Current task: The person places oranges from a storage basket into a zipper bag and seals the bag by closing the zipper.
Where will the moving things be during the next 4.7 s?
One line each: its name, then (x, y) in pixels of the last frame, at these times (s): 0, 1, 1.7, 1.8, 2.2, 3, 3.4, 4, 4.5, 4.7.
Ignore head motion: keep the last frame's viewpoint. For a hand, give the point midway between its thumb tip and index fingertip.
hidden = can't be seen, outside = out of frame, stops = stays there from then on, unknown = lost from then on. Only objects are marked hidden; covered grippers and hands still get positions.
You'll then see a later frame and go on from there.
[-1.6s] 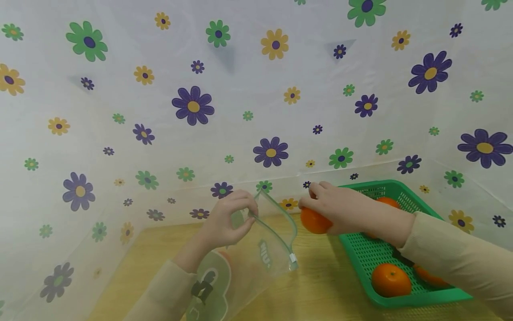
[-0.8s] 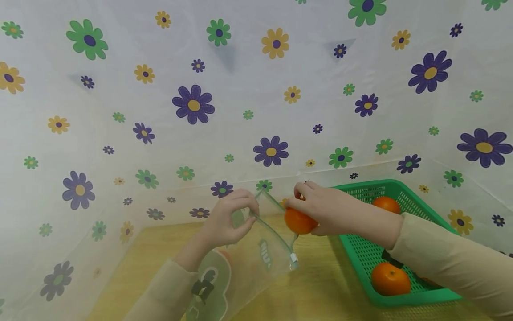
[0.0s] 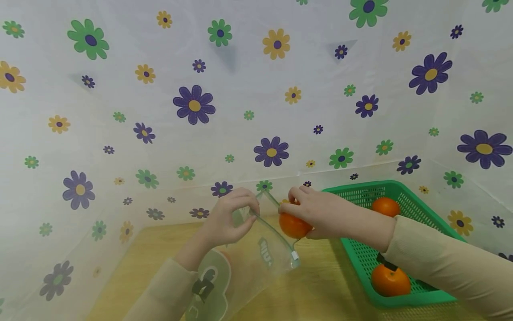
orange: (296, 221) (293, 225) (294, 226) (288, 233) (237, 283) (227, 278) stops
right hand: (282, 222) (278, 225) (279, 229) (279, 228) (281, 227) (284, 228) (288, 227) (297, 224) (304, 218) (308, 216)

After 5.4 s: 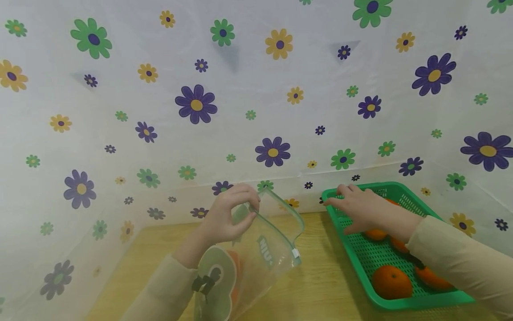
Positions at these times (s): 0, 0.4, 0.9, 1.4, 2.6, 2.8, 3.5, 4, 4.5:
right hand: (321, 215) (328, 215) (333, 213) (337, 213) (350, 217) (351, 218) (353, 220) stops

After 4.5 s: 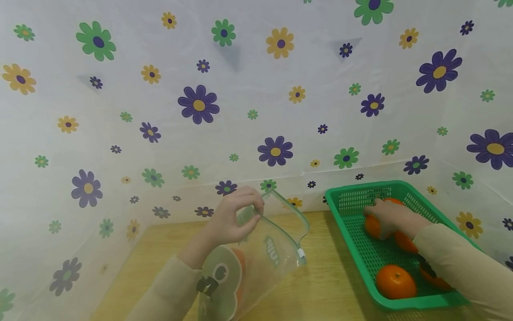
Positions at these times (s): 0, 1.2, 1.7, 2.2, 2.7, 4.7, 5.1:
orange: (378, 225) (378, 226) (378, 226) (378, 225) (378, 226) (364, 222) (360, 221)
right hand: (359, 222) (359, 223) (359, 222) (358, 222) (358, 221) (343, 221) (340, 221)

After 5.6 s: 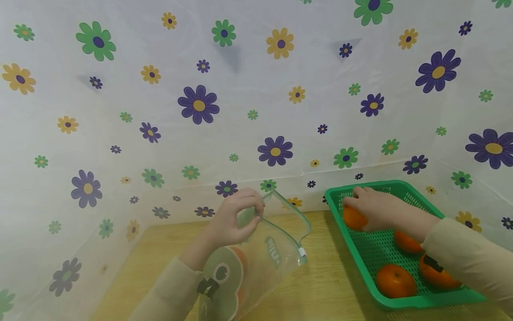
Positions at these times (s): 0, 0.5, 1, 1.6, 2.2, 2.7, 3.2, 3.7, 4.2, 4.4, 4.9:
orange: (357, 216) (353, 210) (347, 211) (336, 208) (323, 205) (311, 205) (304, 211) (297, 216) (282, 239) (250, 278) (244, 279)
right hand: (337, 215) (335, 211) (328, 212) (320, 208) (307, 206) (296, 206) (290, 213) (284, 217) (284, 212) (285, 211) (290, 214)

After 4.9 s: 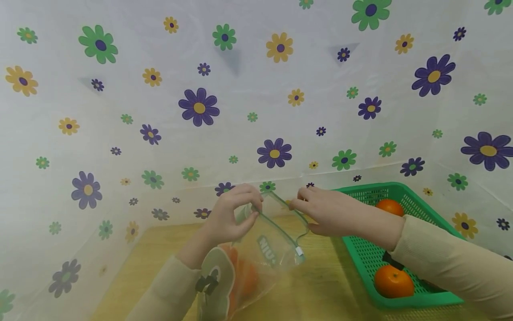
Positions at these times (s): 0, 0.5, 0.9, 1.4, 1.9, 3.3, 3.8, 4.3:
right hand: (289, 214) (295, 216) (301, 214) (308, 217) (311, 218) (334, 213) (341, 213) (352, 211)

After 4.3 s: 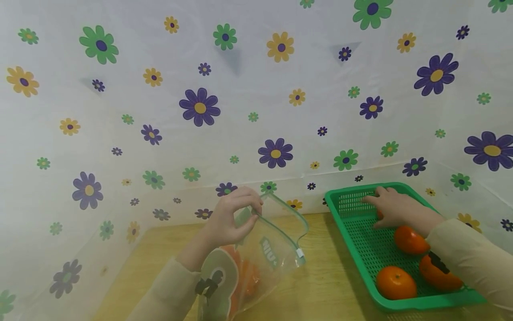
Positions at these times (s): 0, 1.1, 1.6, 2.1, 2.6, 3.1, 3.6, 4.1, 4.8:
right hand: (354, 211) (364, 213) (366, 211) stops

